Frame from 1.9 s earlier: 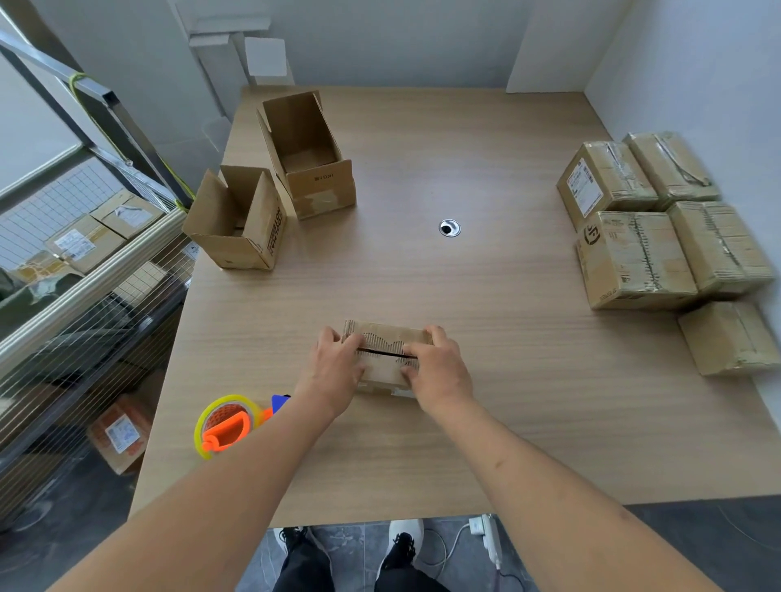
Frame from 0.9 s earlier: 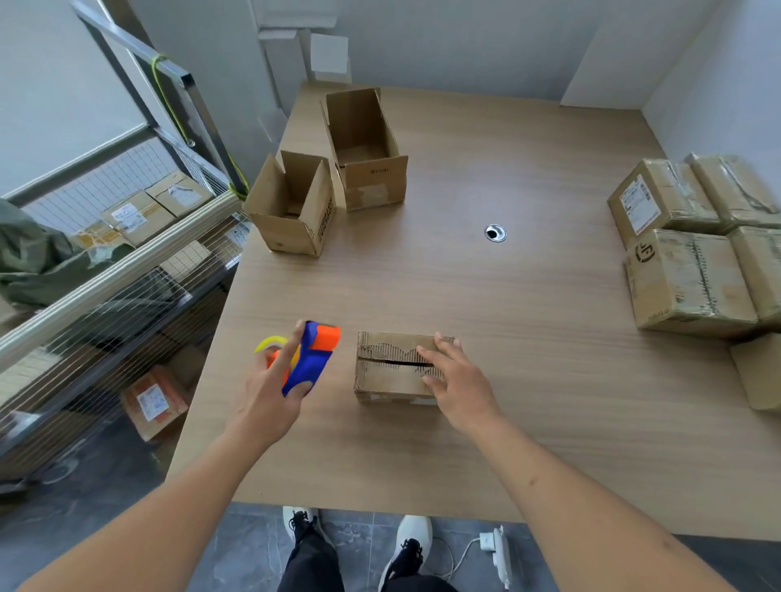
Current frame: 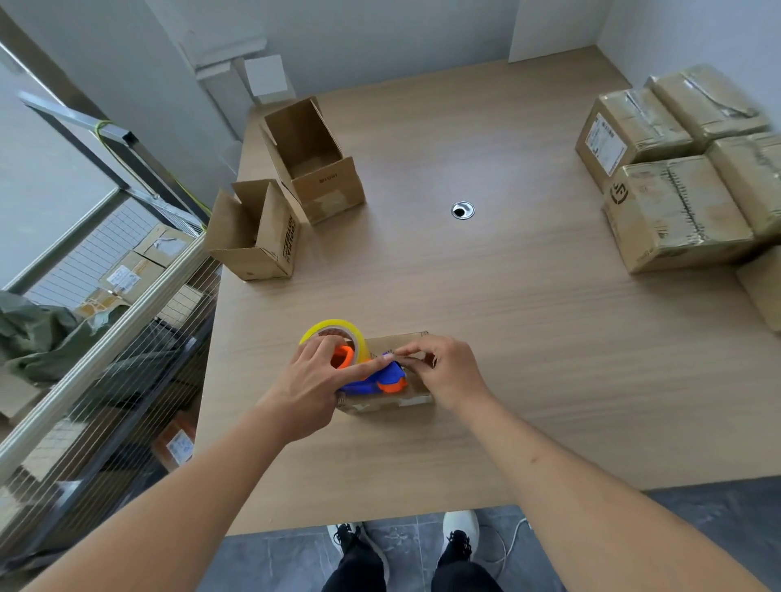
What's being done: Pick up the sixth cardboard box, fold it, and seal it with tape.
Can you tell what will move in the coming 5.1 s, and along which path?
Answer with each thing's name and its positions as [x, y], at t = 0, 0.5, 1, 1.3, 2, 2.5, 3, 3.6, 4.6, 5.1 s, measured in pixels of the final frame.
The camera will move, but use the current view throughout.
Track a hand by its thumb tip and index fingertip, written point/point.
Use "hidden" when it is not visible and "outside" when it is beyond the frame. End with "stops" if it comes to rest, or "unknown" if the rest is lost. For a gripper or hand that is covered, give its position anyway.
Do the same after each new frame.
small cardboard box: [388, 372] [388, 372] [388, 372] [388, 372] [395, 368] [383, 365] [379, 370] stops
blue and orange tape dispenser with yellow roll: [353, 363] [353, 372] [356, 370] [358, 367] [356, 368] [363, 366] [297, 372] [281, 380] [253, 384] [265, 394]
left hand: [333, 388]/[384, 350] [337, 405]/[375, 358] [346, 401]/[380, 356] [346, 399]/[381, 355] [343, 400]/[380, 356] [354, 380]/[388, 343] [296, 376]/[331, 346] [281, 381]/[315, 356] [256, 384]/[284, 357] [281, 382]/[304, 357]
right hand: [399, 360]/[395, 351] [410, 363]/[403, 362] [453, 352]/[456, 359] [446, 351]/[447, 358] [429, 352]/[429, 338] [422, 344]/[411, 324] [417, 346]/[412, 331] [368, 354]/[374, 337] [366, 348]/[374, 340] [336, 371]/[370, 342]

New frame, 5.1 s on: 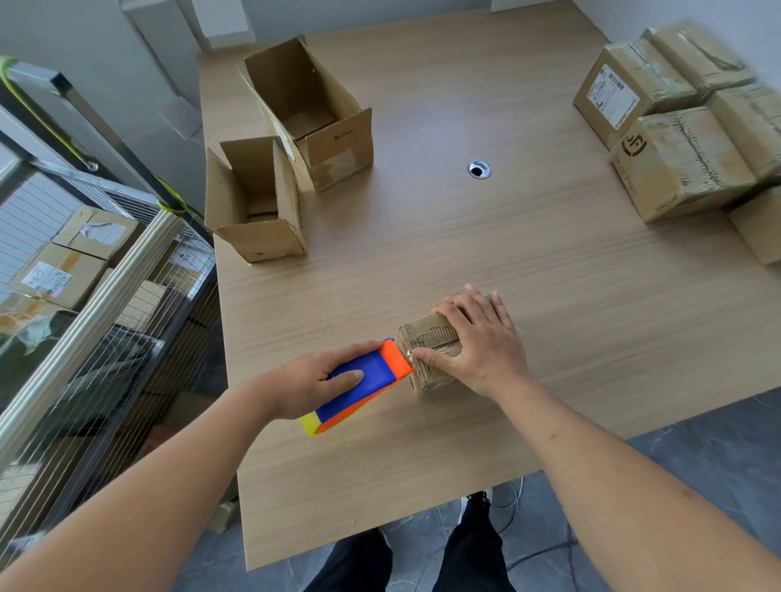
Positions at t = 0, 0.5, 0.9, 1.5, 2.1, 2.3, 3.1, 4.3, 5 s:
blue and orange tape dispenser with yellow roll: [355, 387] [340, 379] [341, 374] [403, 418] [496, 483] [506, 493] [501, 462] [466, 438] [397, 438]
left hand: [362, 371]/[383, 339] [349, 368]/[365, 330] [333, 383]/[358, 321] [384, 435]/[418, 354] [464, 500]/[521, 411] [470, 503]/[538, 419] [466, 469]/[541, 396] [444, 444]/[502, 380] [392, 432]/[425, 382]
right hand: [418, 350]/[438, 314] [412, 340]/[440, 296] [408, 384]/[409, 323] [442, 376]/[425, 377] [529, 426]/[511, 415] [532, 420]/[522, 424] [557, 381]/[546, 394] [520, 379]/[522, 385] [513, 370]/[511, 369]

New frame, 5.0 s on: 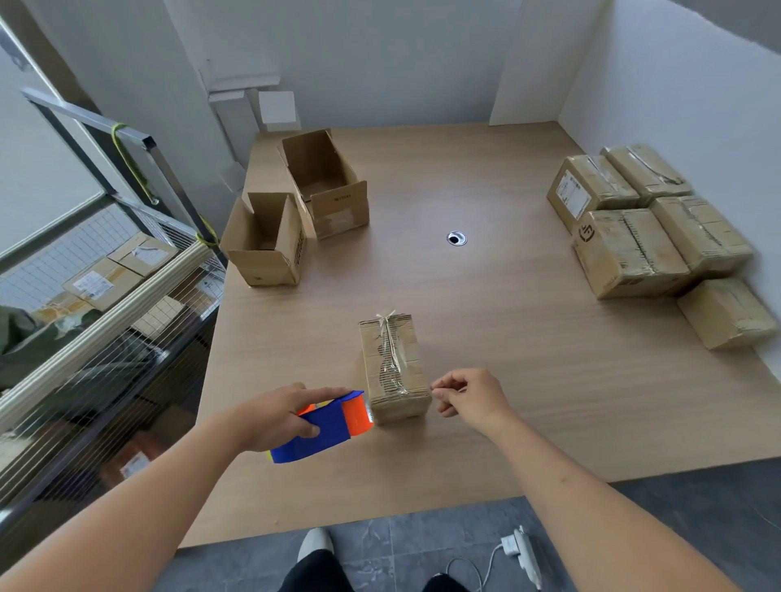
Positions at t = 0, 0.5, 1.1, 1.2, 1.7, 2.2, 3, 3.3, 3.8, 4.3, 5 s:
small cardboard box: [394, 369] [392, 366] [388, 363] [387, 361] [386, 363] [384, 368] [380, 351] [348, 349] stops
blue and orange tape dispenser with yellow roll: [318, 427] [330, 421] [313, 439] [306, 440] [331, 441] [310, 413] [256, 381] [250, 384] [248, 397] [266, 415] [251, 397]
left hand: [316, 423]/[351, 384] [328, 419]/[362, 380] [310, 441]/[341, 401] [305, 440]/[335, 400] [347, 423]/[360, 404] [316, 409]/[329, 364] [258, 392]/[282, 340] [256, 397]/[283, 345] [244, 411]/[279, 361] [264, 423]/[300, 375] [256, 393]/[291, 364]
right hand: [439, 396]/[436, 394] [445, 389]/[431, 367] [392, 385]/[394, 351] [393, 385]/[394, 351] [372, 396]/[392, 350] [389, 410]/[385, 360] [356, 386]/[348, 344] [347, 390]/[335, 372] [327, 368]/[325, 364] [323, 383]/[320, 381] [399, 383]/[392, 385]

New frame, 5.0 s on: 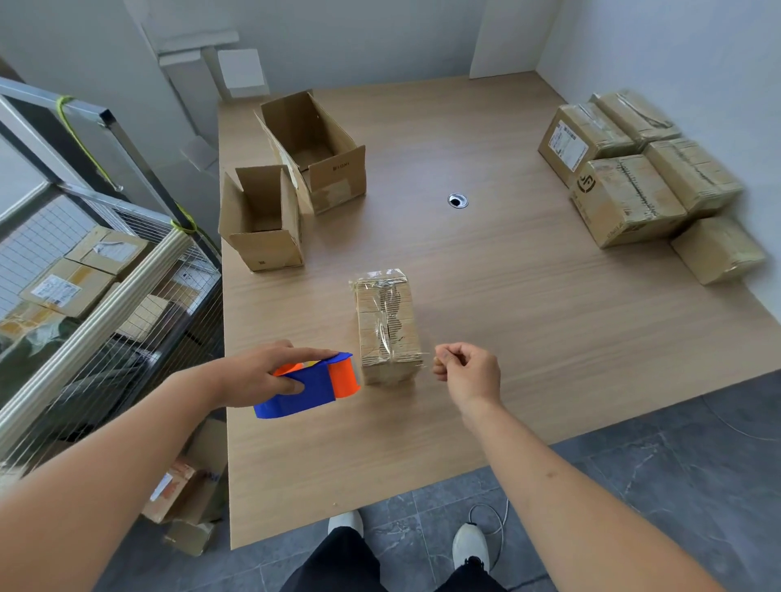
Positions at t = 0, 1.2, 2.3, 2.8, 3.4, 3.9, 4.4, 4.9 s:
small cardboard box: [388, 328] [391, 312] [391, 317] [388, 320] [386, 318] [396, 319] [409, 314] [411, 316]
blue and orange tape dispenser with yellow roll: [305, 386] [334, 395] [351, 394] [333, 412] [340, 392] [320, 402] stops
left hand: [303, 382]/[337, 346] [325, 389]/[354, 353] [361, 371]/[376, 359] [340, 391]/[354, 368] [352, 401]/[353, 361] [386, 354]/[392, 335] [408, 366]/[401, 345] [408, 366]/[403, 344]
right hand: [442, 352]/[437, 355] [408, 337]/[404, 307] [401, 340]/[394, 310] [399, 338]/[394, 310] [388, 357]/[397, 313] [409, 389]/[410, 308] [427, 364]/[420, 320] [423, 360]/[422, 324]

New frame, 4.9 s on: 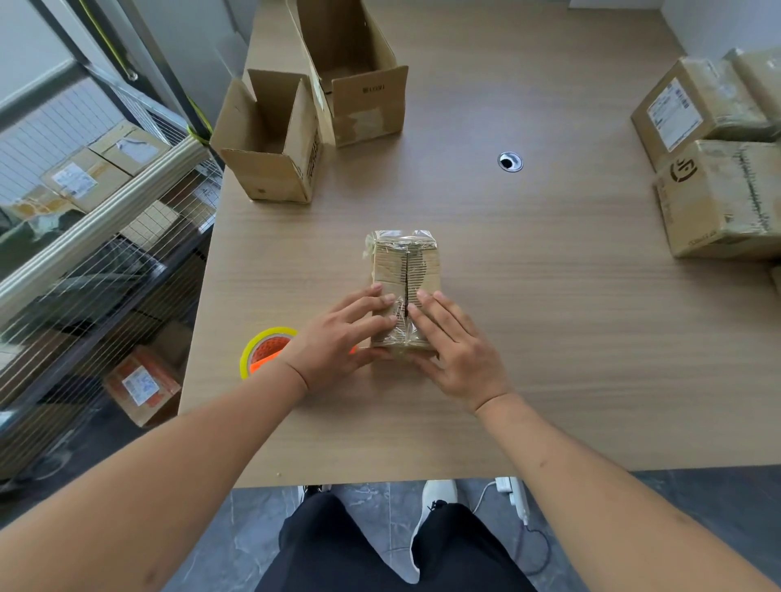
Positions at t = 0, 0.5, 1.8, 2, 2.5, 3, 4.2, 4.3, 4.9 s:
small cardboard box: [404, 292] [404, 295] [421, 308] [420, 304] [421, 303] [428, 315] [444, 304] [446, 303] [446, 292]
left hand: [389, 349]/[392, 321] [372, 344]/[393, 322] [418, 386]/[416, 340] [416, 383]/[413, 344] [426, 365]/[413, 336] [398, 365]/[418, 331] [411, 344]/[411, 320] [412, 348]/[409, 323] [430, 355]/[437, 326]
right hand: [410, 346]/[420, 303] [407, 344]/[418, 305] [432, 371]/[437, 341] [433, 352]/[435, 340] [428, 352]/[431, 335] [423, 379]/[421, 317] [479, 333]/[449, 302] [480, 334]/[451, 306] [481, 300]/[455, 291]

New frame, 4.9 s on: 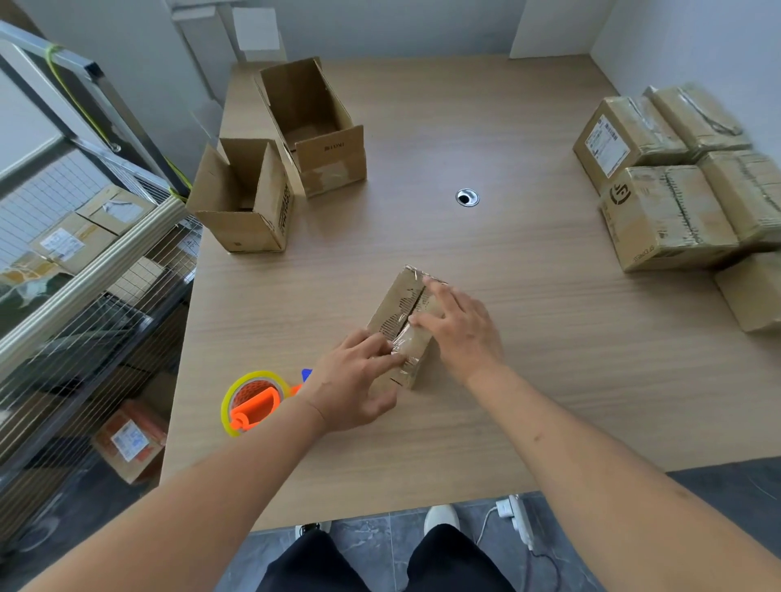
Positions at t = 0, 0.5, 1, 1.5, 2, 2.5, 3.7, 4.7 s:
small cardboard box: [408, 326] [401, 320] [395, 314] [405, 306] [403, 307] [399, 307] [395, 303] [425, 272]
left hand: [396, 386]/[402, 358] [385, 359]/[393, 345] [390, 356]/[399, 343] [411, 351]/[419, 320] [397, 360]/[412, 336] [391, 352]/[404, 322] [347, 312]/[350, 270] [362, 249]/[377, 196]
right hand: [440, 330]/[418, 324] [398, 372]/[404, 340] [424, 357]/[409, 331] [446, 341]/[448, 317] [454, 346]/[441, 325] [398, 367]/[422, 297] [376, 331]/[392, 275] [381, 270]/[445, 213]

